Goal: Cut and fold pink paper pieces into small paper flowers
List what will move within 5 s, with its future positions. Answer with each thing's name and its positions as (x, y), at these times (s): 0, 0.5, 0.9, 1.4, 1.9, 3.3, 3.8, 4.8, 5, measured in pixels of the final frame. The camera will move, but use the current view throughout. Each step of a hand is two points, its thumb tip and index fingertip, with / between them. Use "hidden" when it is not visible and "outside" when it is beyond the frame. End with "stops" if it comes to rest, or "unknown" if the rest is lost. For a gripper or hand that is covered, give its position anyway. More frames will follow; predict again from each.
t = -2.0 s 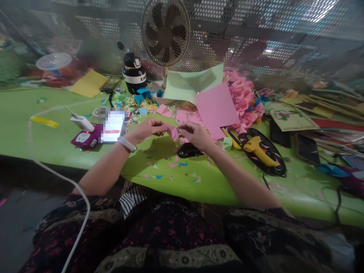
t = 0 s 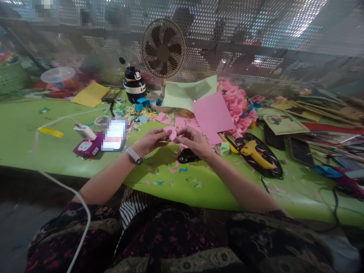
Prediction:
left hand: (172, 133)/(172, 132) (171, 132)/(172, 133) (173, 134)/(173, 135) (174, 135)/(172, 138) (177, 135)/(176, 142) (177, 145)/(174, 147) (176, 141)/(173, 148) (172, 139)/(172, 127) (173, 136)/(172, 124)
right hand: (175, 139)/(177, 136) (176, 140)/(177, 137) (175, 141)/(178, 138) (176, 141)/(179, 136) (175, 143)/(179, 139) (174, 143)/(175, 143) (173, 140)/(176, 143) (177, 138)/(177, 127) (177, 137)/(176, 130)

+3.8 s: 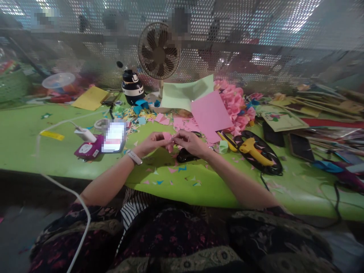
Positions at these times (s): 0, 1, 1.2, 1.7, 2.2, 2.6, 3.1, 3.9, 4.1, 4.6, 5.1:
folded pink paper flower: (169, 140) (172, 135) (172, 133) (174, 134) (174, 135) (174, 134) (174, 135) (175, 134) (174, 133) (173, 135) (170, 135)
left hand: (174, 141)/(171, 148) (170, 139)/(170, 127) (171, 136)/(170, 125) (172, 137)/(169, 131) (173, 138)/(170, 133) (171, 137)/(169, 132) (171, 137)/(171, 131) (170, 134)/(171, 129) (171, 135)/(172, 130) (171, 135)/(171, 125) (171, 134)/(169, 126)
right hand: (171, 140)/(174, 143) (174, 138)/(175, 128) (175, 137)/(174, 130) (176, 132)/(179, 130) (174, 134)/(179, 131) (174, 135)/(178, 130) (177, 136)/(175, 134) (176, 134)/(178, 130) (177, 135)/(176, 132) (178, 134)/(171, 132) (175, 139)/(167, 134)

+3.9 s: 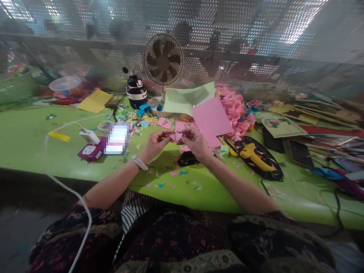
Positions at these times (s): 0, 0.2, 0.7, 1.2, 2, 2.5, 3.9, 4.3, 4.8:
right hand: (178, 137)/(180, 133) (180, 139)/(178, 135) (181, 138)/(174, 135) (177, 142)/(169, 138) (179, 139)/(172, 135) (179, 138)/(175, 139) (180, 135)/(178, 135) (179, 137)/(175, 137) (177, 139)/(174, 137)

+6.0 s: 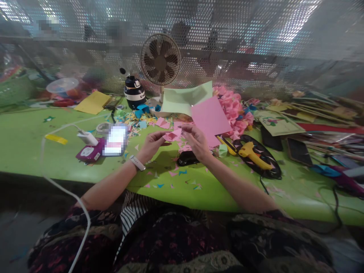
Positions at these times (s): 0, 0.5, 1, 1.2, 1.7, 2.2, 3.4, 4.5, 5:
left hand: (170, 135)/(171, 134) (170, 135)/(171, 134) (170, 135)/(171, 134) (169, 135)/(171, 134) (172, 138)/(173, 135) (168, 140)/(173, 137) (170, 143)/(172, 144) (171, 139)/(169, 142) (171, 149)/(172, 129)
right hand: (182, 132)/(180, 129) (182, 132)/(179, 130) (183, 133)/(180, 130) (182, 134)/(180, 130) (181, 139)/(176, 134) (180, 138)/(174, 137) (175, 142)/(174, 142) (173, 143)/(169, 139) (172, 148)/(165, 129)

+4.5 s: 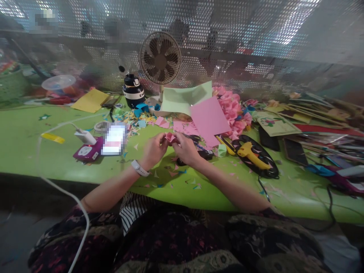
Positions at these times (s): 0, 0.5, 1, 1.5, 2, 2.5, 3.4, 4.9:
left hand: (171, 138)/(169, 141) (171, 149)/(172, 128) (172, 144)/(172, 123) (173, 139)/(172, 127) (171, 137)/(170, 138) (173, 137)/(172, 132) (174, 136)/(172, 136) (170, 134)/(167, 136)
right hand: (173, 142)/(169, 139) (172, 148)/(165, 129) unknown

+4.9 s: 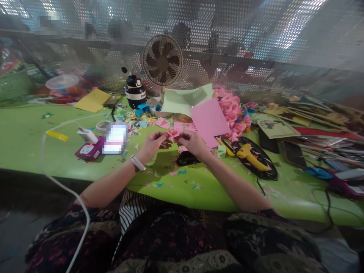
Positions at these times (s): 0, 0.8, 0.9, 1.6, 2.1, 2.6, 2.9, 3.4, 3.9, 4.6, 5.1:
folded pink paper flower: (173, 134) (170, 132) (167, 129) (172, 137) stops
dark-handled scissors: (195, 142) (195, 142) (195, 142) (195, 142) (198, 140) (196, 138) (194, 139) (194, 135) (181, 132) (180, 133) (178, 133)
left hand: (171, 134)/(168, 136) (165, 134)/(165, 136) (161, 132)/(162, 134) (163, 137)/(159, 141) unknown
right hand: (177, 140)/(176, 141) (181, 134)/(179, 131) (186, 131)/(183, 131) (192, 134)/(190, 136) (197, 136)/(198, 137) (196, 142)/(195, 139) (195, 143)/(196, 142) (198, 140)/(199, 139) (183, 139)/(189, 138) (182, 142)/(188, 140) (179, 143)/(187, 143)

